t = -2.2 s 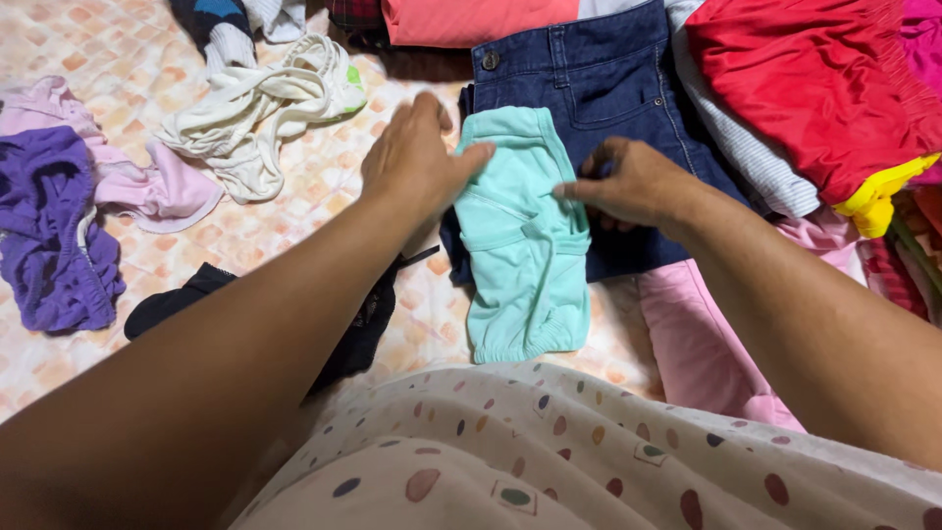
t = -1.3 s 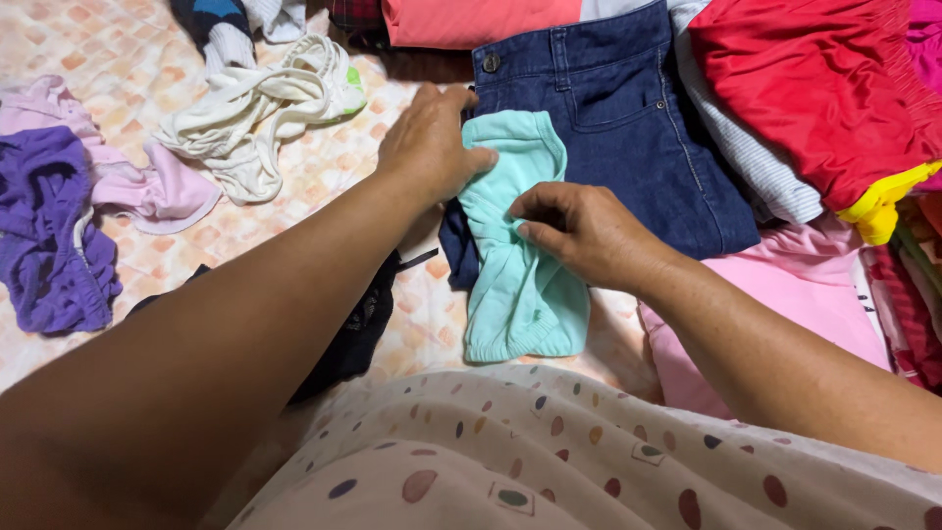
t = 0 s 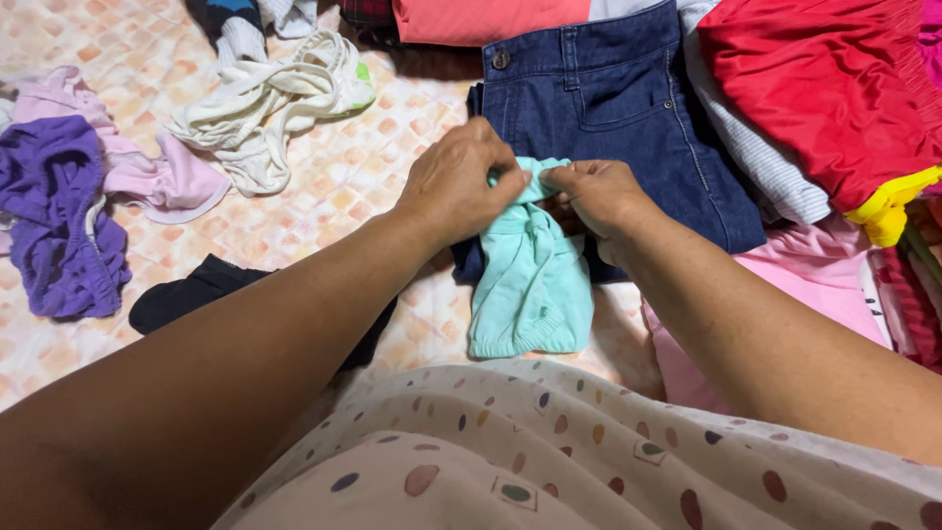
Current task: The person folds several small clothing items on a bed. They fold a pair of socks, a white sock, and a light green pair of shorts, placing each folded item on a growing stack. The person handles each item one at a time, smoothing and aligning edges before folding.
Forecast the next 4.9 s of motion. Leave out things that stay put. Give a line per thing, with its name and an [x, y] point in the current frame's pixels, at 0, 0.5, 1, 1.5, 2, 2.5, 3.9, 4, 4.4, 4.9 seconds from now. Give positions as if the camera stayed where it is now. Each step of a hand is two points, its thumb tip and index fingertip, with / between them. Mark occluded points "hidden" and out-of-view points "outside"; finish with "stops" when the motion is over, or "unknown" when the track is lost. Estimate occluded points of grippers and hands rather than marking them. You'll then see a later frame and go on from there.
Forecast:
mint green underwear: [530, 262] [531, 262] [529, 283] [525, 289] [545, 237] [540, 212] [528, 223] [532, 227] [533, 233] [540, 245]
left hand: [517, 184]/[507, 177] [513, 195]/[519, 171] [515, 232]/[532, 225] [526, 257]/[516, 213] [531, 202]/[524, 175] [520, 185]/[531, 152] [512, 197]/[508, 167] [516, 209]/[520, 179] [495, 222]/[519, 206] [533, 237]/[527, 206]
right hand: [542, 174]/[541, 190] [544, 193]/[554, 194] [566, 195]/[568, 227] [559, 243]/[571, 244] [566, 213]/[564, 201] [559, 211]/[573, 195] [544, 208]/[574, 200] [547, 209]/[575, 190] [555, 210]/[554, 189] [553, 230]/[564, 209]

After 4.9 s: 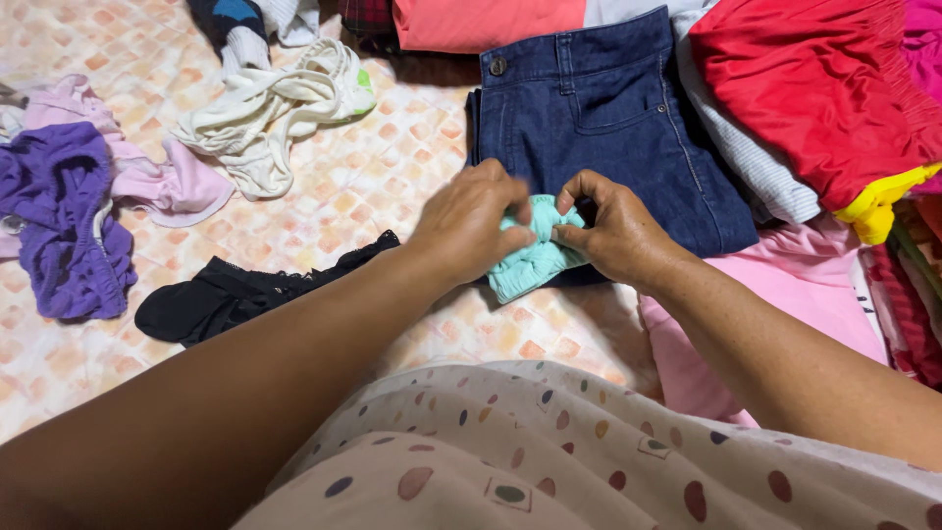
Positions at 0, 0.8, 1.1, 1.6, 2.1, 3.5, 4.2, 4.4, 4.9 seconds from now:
mint green underwear: [536, 247] [531, 192] [536, 190] [540, 199] [538, 180] [504, 171] [500, 187] [506, 183] [519, 197]
left hand: [528, 240]/[523, 209] [533, 194]/[536, 179] [522, 194]/[502, 154] [515, 178]/[539, 151] [531, 205]/[508, 184] [453, 160]/[478, 117] [490, 187]/[496, 143] [482, 189]/[491, 137] [476, 186]/[485, 160]
right hand: [549, 233]/[559, 212] [556, 174]/[526, 157] [549, 170]/[515, 145] [542, 157]/[523, 162] [549, 138]/[510, 154] [530, 175]/[518, 161] [523, 188]/[533, 150] [525, 193]/[542, 137] [570, 206]/[589, 159]

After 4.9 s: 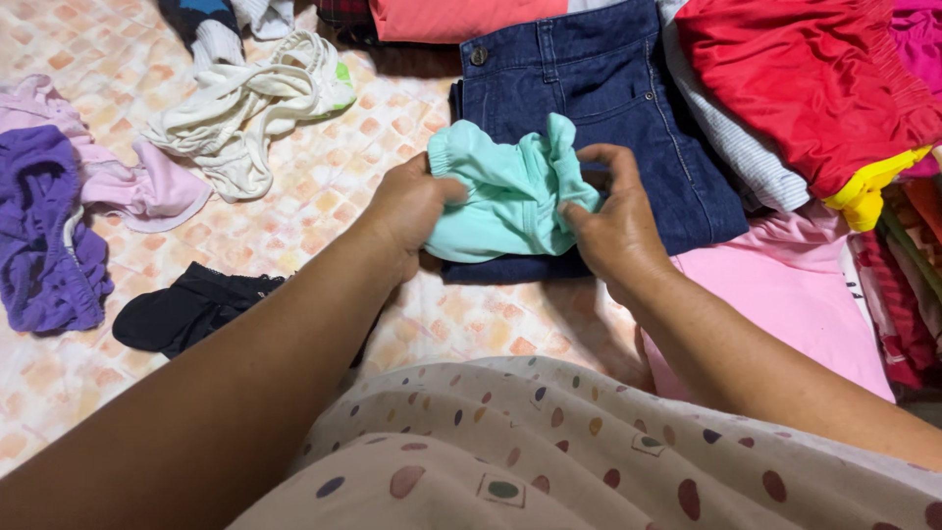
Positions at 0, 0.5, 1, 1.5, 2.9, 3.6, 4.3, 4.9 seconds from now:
mint green underwear: [509, 194] [510, 191] [516, 200] [524, 206] [525, 204] [517, 207] [533, 203] [533, 180]
left hand: [466, 184]/[475, 158] [440, 157]/[441, 160] [459, 227]/[453, 222] [492, 199]/[489, 178] [508, 184]/[505, 192] [523, 169]/[525, 187] [479, 218]/[470, 218] [454, 147]/[482, 142]
right hand: [560, 202]/[578, 155] [595, 174]/[583, 176] [599, 181]/[583, 185] [568, 222]/[600, 161] [559, 182]/[554, 175] [539, 205]/[539, 190] [593, 146]/[607, 120] [473, 294]/[489, 196]

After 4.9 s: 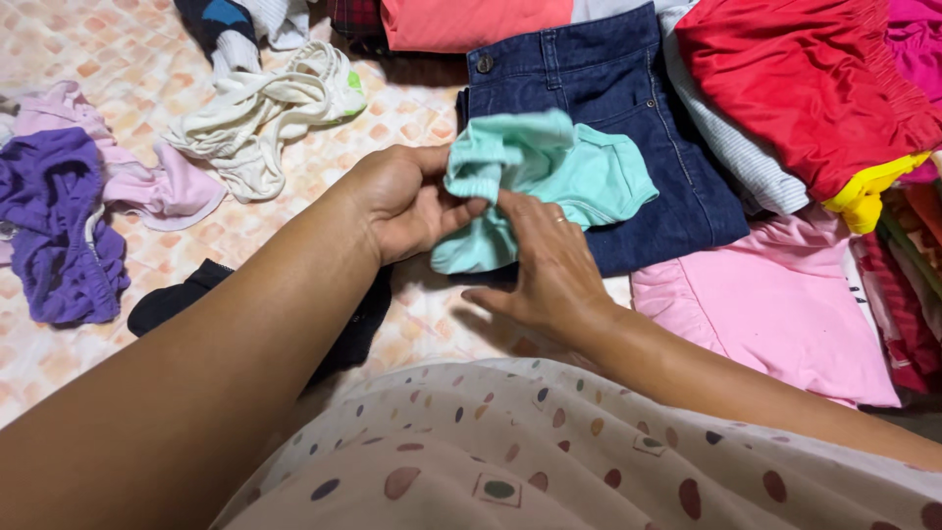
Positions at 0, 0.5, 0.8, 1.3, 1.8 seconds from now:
mint green underwear: [537, 184] [441, 118] [349, 95] [331, 231] [344, 249]
left hand: [459, 151]/[486, 145] [277, 129]/[289, 48] [150, 42]/[157, 31] [215, 337]/[219, 321] [223, 239]/[218, 243]
right hand: [477, 297]/[493, 200] [532, 112]/[521, 82] [477, 67]/[452, 46] [462, 266]/[465, 239] [482, 243]/[502, 246]

